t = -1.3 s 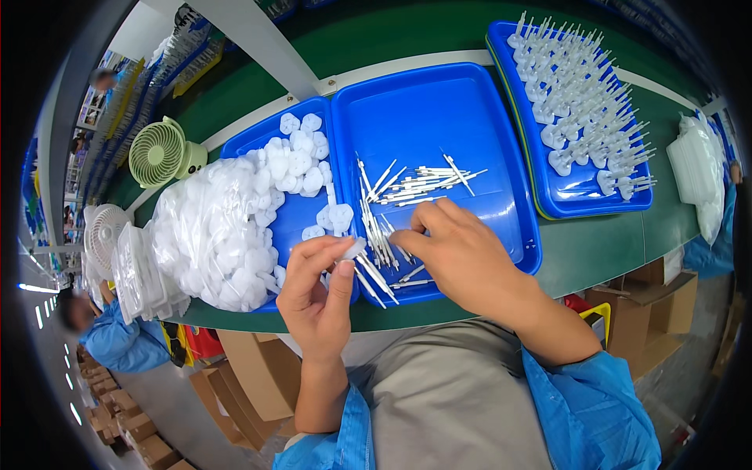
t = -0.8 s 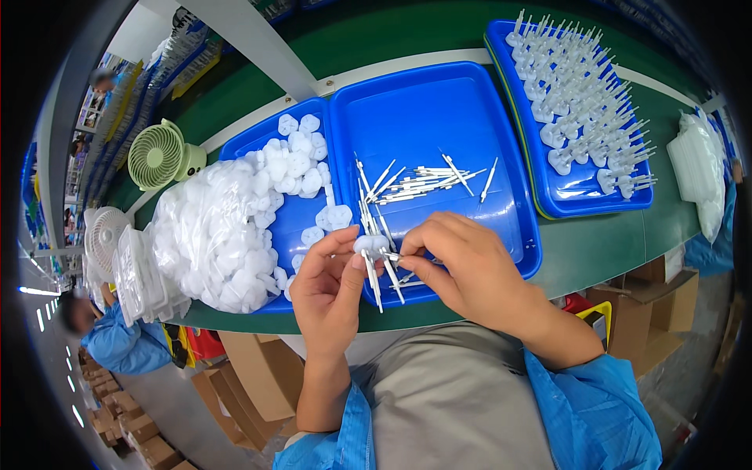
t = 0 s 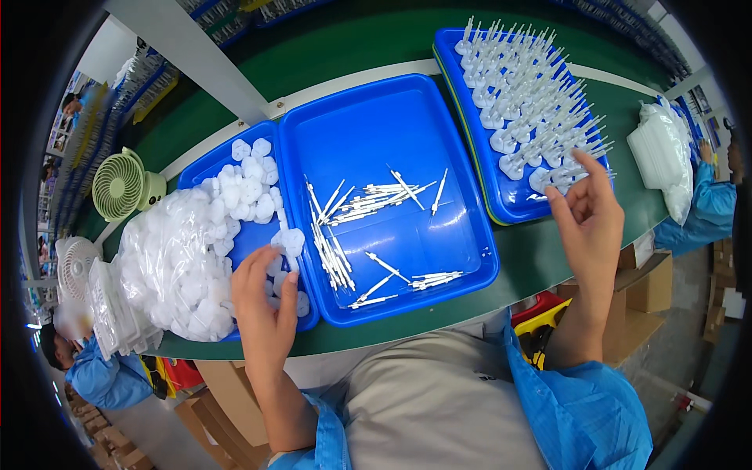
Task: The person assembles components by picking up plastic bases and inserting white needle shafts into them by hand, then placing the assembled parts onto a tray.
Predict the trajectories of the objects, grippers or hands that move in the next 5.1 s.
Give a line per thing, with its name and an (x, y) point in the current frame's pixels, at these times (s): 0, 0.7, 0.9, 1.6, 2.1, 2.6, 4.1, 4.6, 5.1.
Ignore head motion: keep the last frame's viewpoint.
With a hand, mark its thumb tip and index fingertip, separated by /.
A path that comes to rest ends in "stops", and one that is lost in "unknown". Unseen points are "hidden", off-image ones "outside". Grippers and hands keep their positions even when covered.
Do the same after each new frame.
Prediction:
translucent white plastic base: hidden (302, 266) (325, 272) (336, 276) (343, 277) (344, 280) (312, 272) (333, 270) (340, 274)
white needle shaft: hidden (344, 284) (345, 279) (352, 285) (355, 283) (356, 286) (334, 302) (339, 299) (362, 300)
left hand: (289, 278)/(274, 253) (287, 281)/(285, 263) (307, 285)/(310, 264) (336, 290)/(325, 273) (343, 289)/(335, 277) (345, 294)/(335, 281) (311, 282)/(306, 262) (327, 285)/(313, 250) (337, 292)/(326, 267)
right hand: (546, 193)/(562, 162) (359, 287)/(366, 275) (352, 293)/(355, 278) (356, 296)/(355, 283) (363, 292)/(365, 287) (362, 296)/(363, 287) (373, 293)/(372, 280) (363, 284)/(371, 274) (367, 288)/(366, 278)

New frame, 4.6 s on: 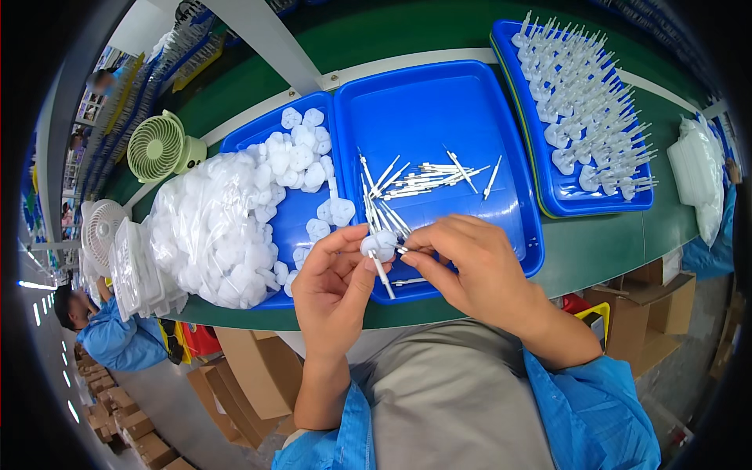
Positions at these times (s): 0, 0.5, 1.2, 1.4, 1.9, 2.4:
translucent white plastic base: (380, 246) (386, 250) (388, 260) (387, 258) (386, 267) (360, 250)
white needle shaft: (383, 276) (406, 279) (407, 288) (405, 285) (395, 284) (384, 283)
white needle shaft: (404, 250) (406, 255) (403, 264) (401, 261) (404, 275) (391, 274)
left hand: (372, 260)/(361, 224) (380, 268)/(372, 241) (387, 269)/(382, 257) (388, 271)/(380, 255) (386, 285)/(384, 261) (368, 274)/(356, 254)
right hand: (410, 262)/(419, 252) (412, 267)/(413, 256) (407, 270)/(416, 269) (401, 271)/(408, 267) (403, 289)/(404, 267) (423, 242)/(406, 226)

